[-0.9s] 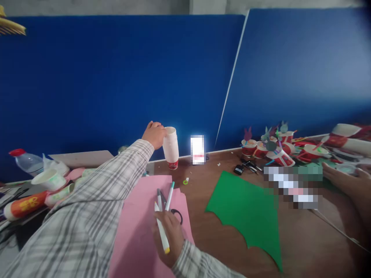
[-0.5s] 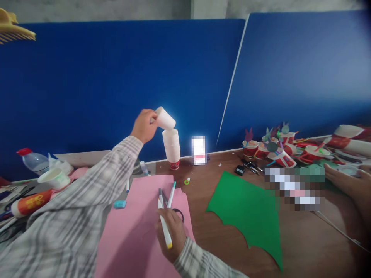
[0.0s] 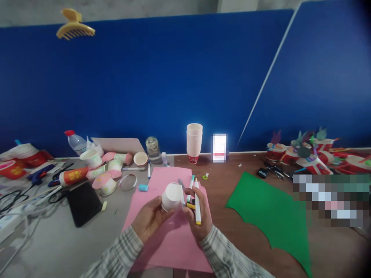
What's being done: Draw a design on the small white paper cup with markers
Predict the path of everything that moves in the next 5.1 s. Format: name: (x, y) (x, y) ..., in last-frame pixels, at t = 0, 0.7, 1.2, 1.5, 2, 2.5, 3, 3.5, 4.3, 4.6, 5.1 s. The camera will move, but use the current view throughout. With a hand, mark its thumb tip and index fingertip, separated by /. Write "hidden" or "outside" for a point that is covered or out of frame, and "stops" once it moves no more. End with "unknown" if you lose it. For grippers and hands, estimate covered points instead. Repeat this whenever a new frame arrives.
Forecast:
small white paper cup: (172, 196) (170, 205) stops
white marker with yellow end: (198, 204) (187, 208) (196, 217) (189, 220) (187, 221) (185, 224) (182, 230) (184, 229) (188, 223) stops
left hand: (162, 198)/(166, 193) (176, 217)/(172, 192) (171, 212)/(165, 190) (171, 213)/(168, 192) (170, 211)/(167, 189) (174, 212)/(167, 191) unknown
right hand: (185, 208)/(193, 188) (176, 213)/(180, 194) (189, 213)/(187, 198) (183, 222)/(176, 207) (181, 221)/(177, 205) (180, 224)/(175, 209) (176, 233)/(170, 214) (178, 229)/(172, 212) (179, 217)/(176, 205) stops

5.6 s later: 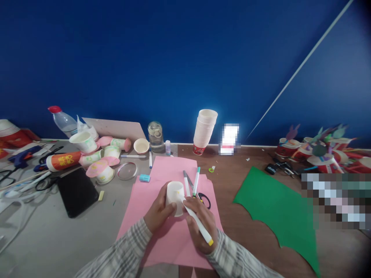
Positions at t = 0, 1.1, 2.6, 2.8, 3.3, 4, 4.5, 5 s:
white marker with yellow end: (198, 224) (200, 218) (197, 226) (196, 225) (199, 221) (201, 208) (198, 219) (197, 224)
right hand: (188, 215)/(184, 203) (190, 211)/(186, 201) (188, 219)/(183, 207) (186, 218)/(182, 206) (189, 213)/(185, 203) (195, 206)/(195, 190) (189, 214)/(185, 199) (189, 220)/(184, 203)

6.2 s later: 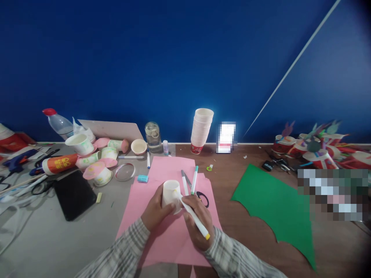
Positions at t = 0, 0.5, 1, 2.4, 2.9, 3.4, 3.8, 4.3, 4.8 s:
white marker with yellow end: (195, 219) (196, 213) (196, 218) (195, 218) (195, 218) (198, 210) (198, 212) (195, 220) (192, 222)
right hand: (186, 212)/(182, 202) (188, 208)/(184, 198) (187, 213)/(183, 202) (185, 213)/(182, 202) (186, 212)/(182, 202) (193, 211)/(189, 190) (193, 215)/(187, 196) (186, 219)/(183, 200) (183, 219)/(180, 202)

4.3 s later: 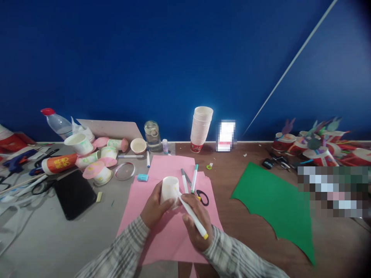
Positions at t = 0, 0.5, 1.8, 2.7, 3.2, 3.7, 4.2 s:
right hand: (186, 218)/(182, 199) (182, 217)/(179, 201) (182, 216)/(179, 200) (186, 209)/(183, 196) (180, 218)/(177, 202) (187, 211)/(182, 199) (182, 216)/(179, 201)

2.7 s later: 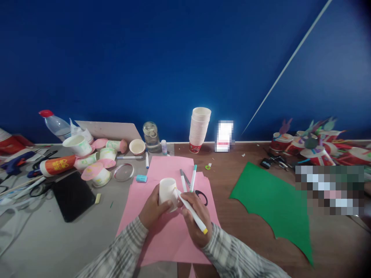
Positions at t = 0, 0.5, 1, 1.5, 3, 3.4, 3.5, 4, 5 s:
white marker with yellow end: (193, 214) (190, 221) (194, 217) (191, 220) (194, 217) (192, 219) (192, 220) (192, 222) (194, 212)
right hand: (185, 209)/(182, 196) (179, 218)/(176, 202) (185, 211)/(181, 199) (181, 216)/(178, 201) (185, 215)/(181, 199) (183, 217)/(180, 200) (182, 217)/(180, 201) (181, 220)/(179, 205) (187, 208)/(183, 197)

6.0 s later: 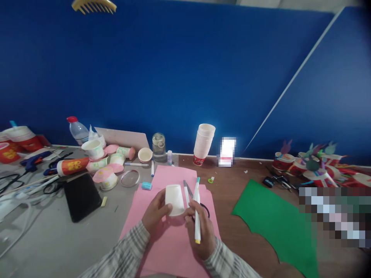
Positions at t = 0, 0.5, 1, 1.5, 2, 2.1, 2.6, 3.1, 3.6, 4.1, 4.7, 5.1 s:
small white paper cup: (174, 199) (171, 194) (168, 192) (172, 195) (173, 198) stops
white marker with yellow end: (195, 209) (194, 203) (187, 211) (202, 202) (208, 200) (211, 197) (203, 199) (197, 219) (196, 220) (208, 205) (200, 207) (197, 209)
yellow marker cap: (197, 208) (197, 208) (197, 208) (197, 208) (197, 208) (197, 208) (197, 203) (185, 221) stops
left hand: (174, 205)/(172, 189) (170, 201)/(165, 185) (167, 196)/(162, 183) (171, 201)/(163, 185) (173, 208)/(167, 187) (171, 208)/(166, 186) (171, 207)/(165, 186) (183, 236)/(183, 216) (183, 224)/(182, 220) (186, 227)/(184, 224) (187, 229)/(186, 225) (184, 223)/(183, 212)

